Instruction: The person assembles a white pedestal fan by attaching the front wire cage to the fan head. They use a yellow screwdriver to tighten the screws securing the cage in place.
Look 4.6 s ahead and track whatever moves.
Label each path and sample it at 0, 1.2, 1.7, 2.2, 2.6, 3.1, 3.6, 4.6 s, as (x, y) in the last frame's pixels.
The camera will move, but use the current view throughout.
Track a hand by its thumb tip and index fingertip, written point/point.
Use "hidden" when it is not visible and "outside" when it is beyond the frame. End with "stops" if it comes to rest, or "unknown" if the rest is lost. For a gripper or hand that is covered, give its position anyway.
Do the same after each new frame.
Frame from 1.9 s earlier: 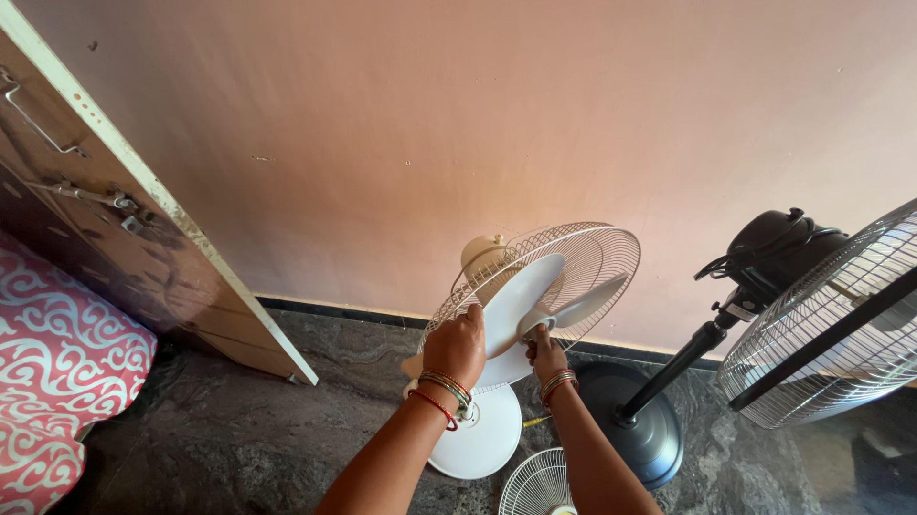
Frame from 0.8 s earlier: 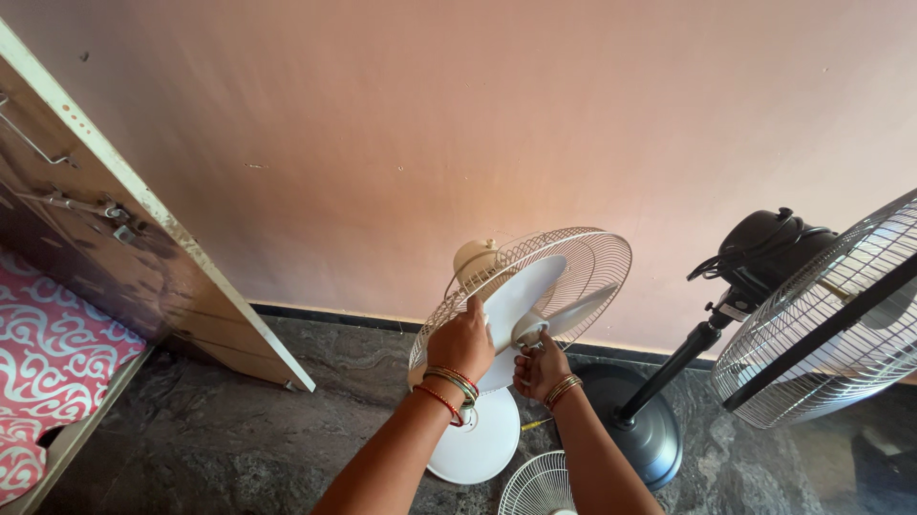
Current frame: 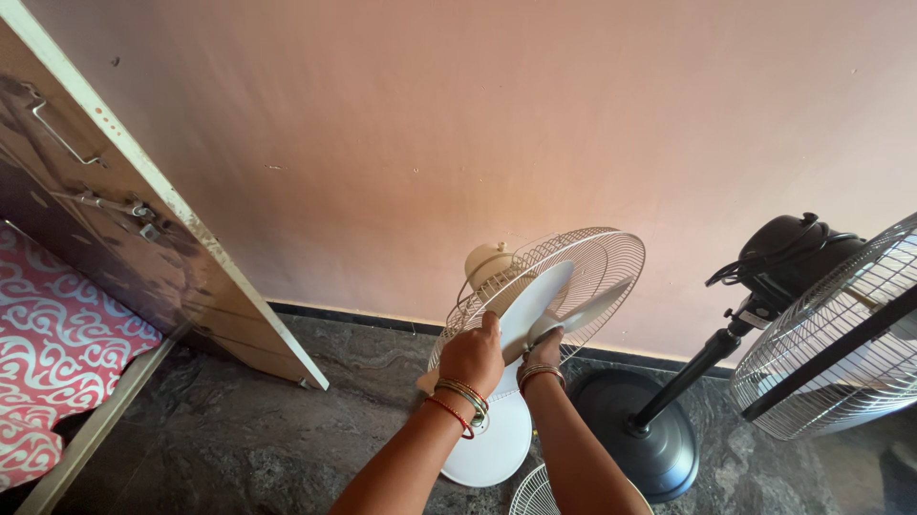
yellow screwdriver: (548, 427) (548, 427) (548, 427) (548, 427) (548, 427) (548, 427) (548, 427) (558, 401)
off-white cleaning cloth: hidden hidden hidden outside (536, 504) outside outside outside
left hand: (497, 332)/(489, 330) (493, 340)/(486, 333) (468, 403)/(452, 361) (494, 477)/(481, 455) (526, 465)/(530, 463) (543, 456)/(530, 448) (554, 432)/(550, 415) (561, 414)/(559, 416)
right hand: (563, 327)/(534, 329) (561, 334)/(539, 354) (566, 378)/(564, 385) (533, 461)/(536, 463) outside/(537, 492) outside outside (657, 508)/(659, 500)

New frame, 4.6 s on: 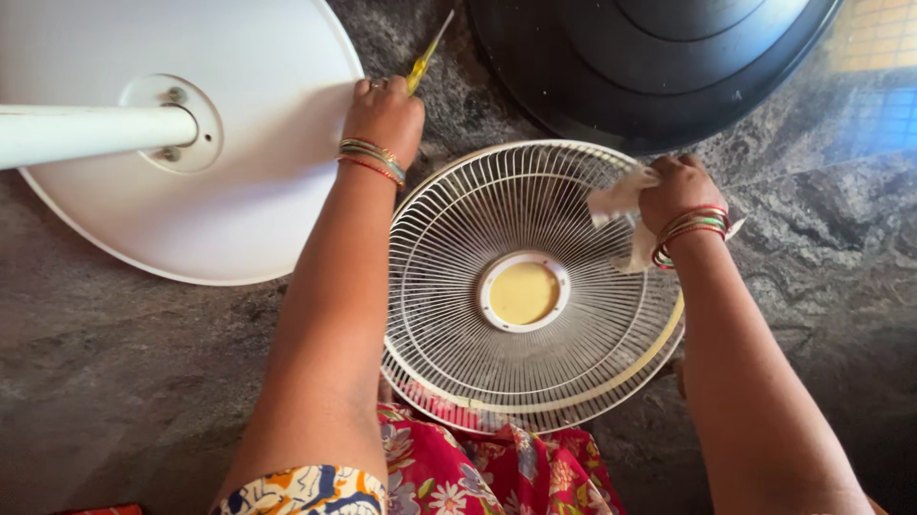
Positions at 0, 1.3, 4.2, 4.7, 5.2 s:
yellow screwdriver: (424, 63) (432, 158) hidden hidden hidden
left hand: (409, 114)/(409, 118) (464, 173)/(425, 188) unknown
right hand: (651, 184)/(651, 162) (617, 211)/(655, 178) unknown

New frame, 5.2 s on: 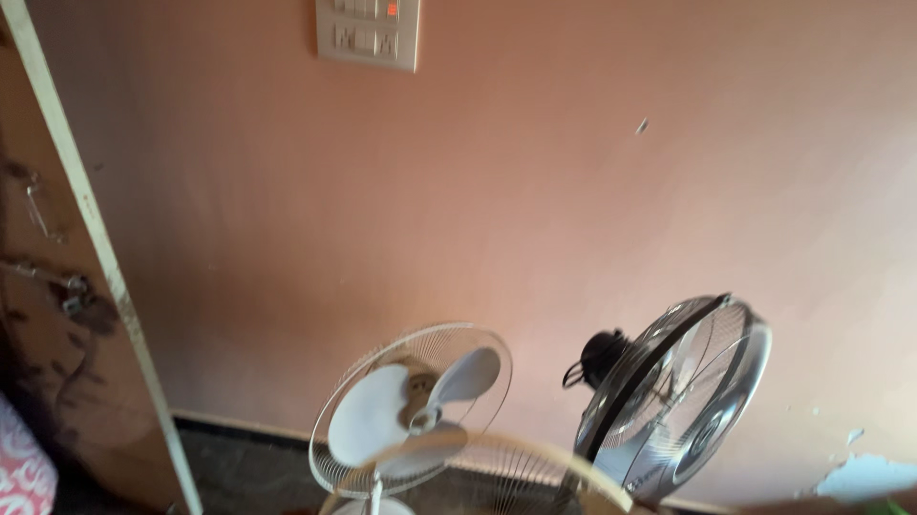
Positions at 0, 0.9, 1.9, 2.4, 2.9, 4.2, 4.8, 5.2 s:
white wire front cage with yellow centre and rim: (480, 489) (458, 426) (481, 454) (468, 458) (459, 443) outside outside outside
yellow screwdriver: hidden hidden (290, 504) outside (305, 477) outside outside outside
off-white cleaning cloth: hidden (616, 448) (398, 435) (359, 455) (373, 441) (572, 390) (551, 379) (568, 404)
white pedestal fan: (413, 409) (413, 409) (413, 409) (413, 409) (413, 409) (413, 409) (467, 412) (472, 426)
left hand: (345, 508)/(339, 497) outside (329, 514)/(341, 487) outside/(330, 482) (329, 488)/(337, 463) outside outside outside
right hand: (628, 465)/(632, 453) (623, 416)/(629, 416) (398, 480)/(371, 472) (330, 490)/(320, 483) (382, 500)/(362, 472) (572, 379)/(586, 373) (551, 357)/(542, 344) (571, 385)/(554, 365)

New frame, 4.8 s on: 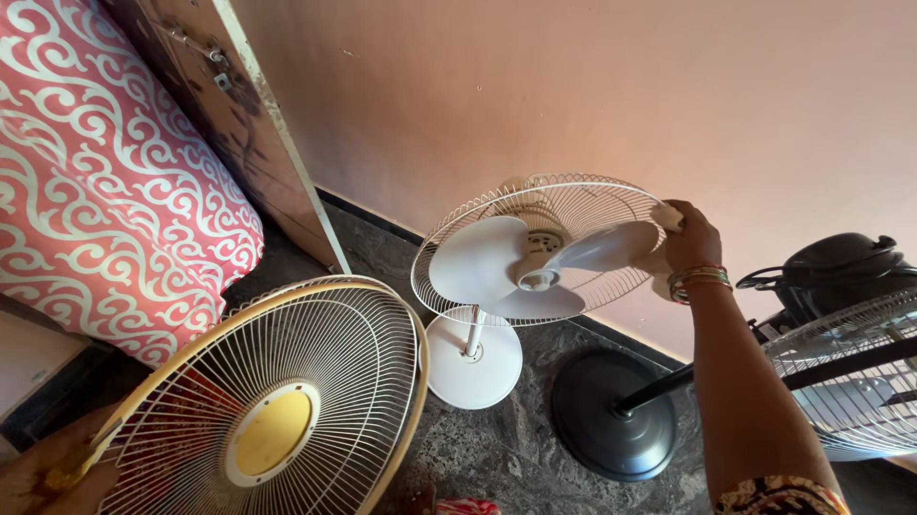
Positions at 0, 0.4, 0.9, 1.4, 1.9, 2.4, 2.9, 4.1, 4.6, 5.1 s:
white wire front cage with yellow centre and rim: (272, 433) (269, 412) (365, 374) (469, 355) (491, 284) (473, 277) (451, 338) (451, 342) (453, 341) (463, 343)
yellow screwdriver: (64, 476) (63, 446) (212, 358) (267, 302) (209, 339) (227, 187) (275, 215) (259, 210) (264, 232) (269, 253)
off-white cleaning cloth: (662, 246) (671, 278) (538, 265) (699, 207) (808, 151) (685, 184) (634, 313) (638, 329) (642, 326) (657, 325)
white pedestal fan: (536, 257) (541, 273) (478, 245) stops
left hand: (148, 406)/(131, 369) (159, 386)/(143, 351) (245, 361)/(228, 331) (326, 312)/(298, 249) (245, 325)/(261, 289) (274, 188)/(276, 188) (309, 246)/(314, 232) (302, 254)/(312, 232) (299, 263)/(312, 250) (302, 275)/(316, 264)
right hand: (672, 221)/(667, 202) (685, 259)/(673, 230) (560, 248)/(522, 233) (535, 207)/(554, 190) (706, 65)/(707, 60) (684, 132)/(678, 113) (619, 281)/(622, 256) (624, 292)/(628, 278) (629, 294)/(632, 275) (644, 293)/(646, 275)

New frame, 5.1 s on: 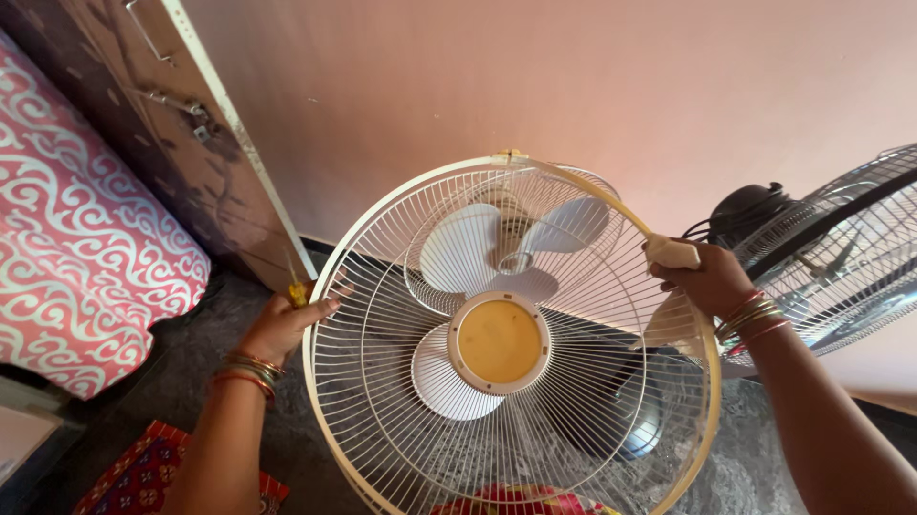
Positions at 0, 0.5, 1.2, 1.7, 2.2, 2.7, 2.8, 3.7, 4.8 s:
white wire front cage with yellow centre and rim: (499, 342) (502, 340) (504, 332) (499, 334) (496, 334) (491, 329) (492, 330) (484, 322) (485, 246)
yellow screwdriver: (297, 288) (297, 294) (308, 284) (295, 288) (281, 295) (262, 295) (260, 297) (241, 309) (226, 317)
off-white cleaning cloth: (671, 293) (674, 292) (681, 287) (676, 290) (670, 294) (686, 308) (693, 326) (699, 442) (736, 305)
left hand: (333, 303)/(342, 292) (337, 314)/(344, 312) (338, 296)/(344, 298) (332, 302)/(334, 280) (318, 307)/(324, 284) (308, 313)/(318, 294) (305, 313)/(316, 294) (293, 316)/(296, 284) (292, 302)/(280, 275)
right hand: (654, 266)/(651, 250) (657, 266)/(658, 253) (667, 260)/(667, 244) (660, 262)/(661, 252) (657, 262)/(657, 254) (686, 276)/(678, 261) (693, 291)/(684, 278) (684, 380)/(672, 365) (719, 248)/(705, 246)

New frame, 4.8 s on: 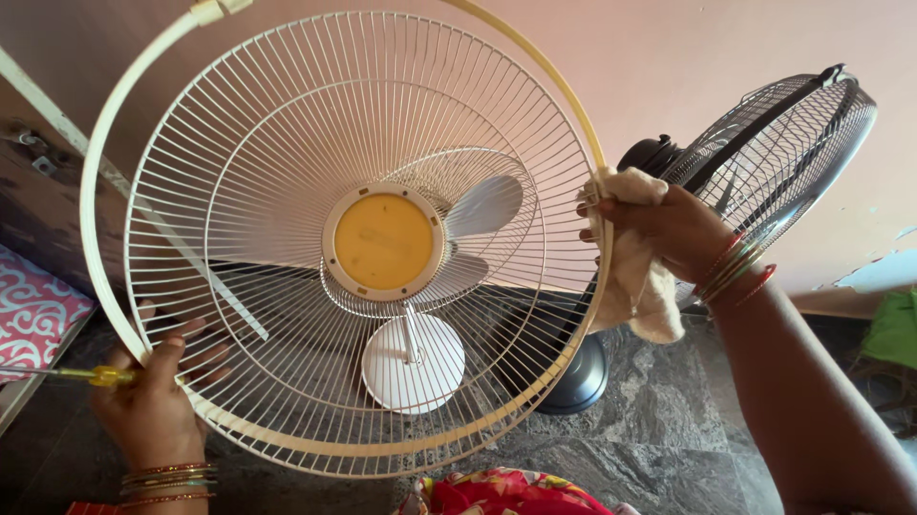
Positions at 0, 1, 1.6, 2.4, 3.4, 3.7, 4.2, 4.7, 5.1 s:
white wire front cage with yellow centre and rim: (383, 242) (397, 374) (430, 367) (388, 329) (376, 278) (375, 261) (406, 275) (409, 255) (380, 271)
yellow screwdriver: (93, 375) (429, 352) (403, 356) (370, 197) (371, 193) (367, 172) (387, 173) (388, 165) (376, 179)
off-white cleaning cloth: (630, 257) (461, 268) (521, 305) (633, 247) (429, 241) (407, 296) (411, 313) hidden hidden
left hand: (176, 341)/(156, 313) (418, 282)/(421, 266) (402, 273)/(400, 257) (311, 200)/(315, 193) (303, 199)/(307, 162) (299, 189)/(297, 153) (326, 193)/(319, 157) (335, 187)/(323, 148) (325, 192)/(315, 159)
right hand: (608, 205)/(597, 205) (456, 260)/(431, 262) (470, 254)/(452, 245) (515, 210)/(492, 192) (437, 263)/(416, 251) (404, 301)/(399, 289) (363, 296)/(361, 280) (375, 248)/(372, 239) (416, 215)/(404, 208)

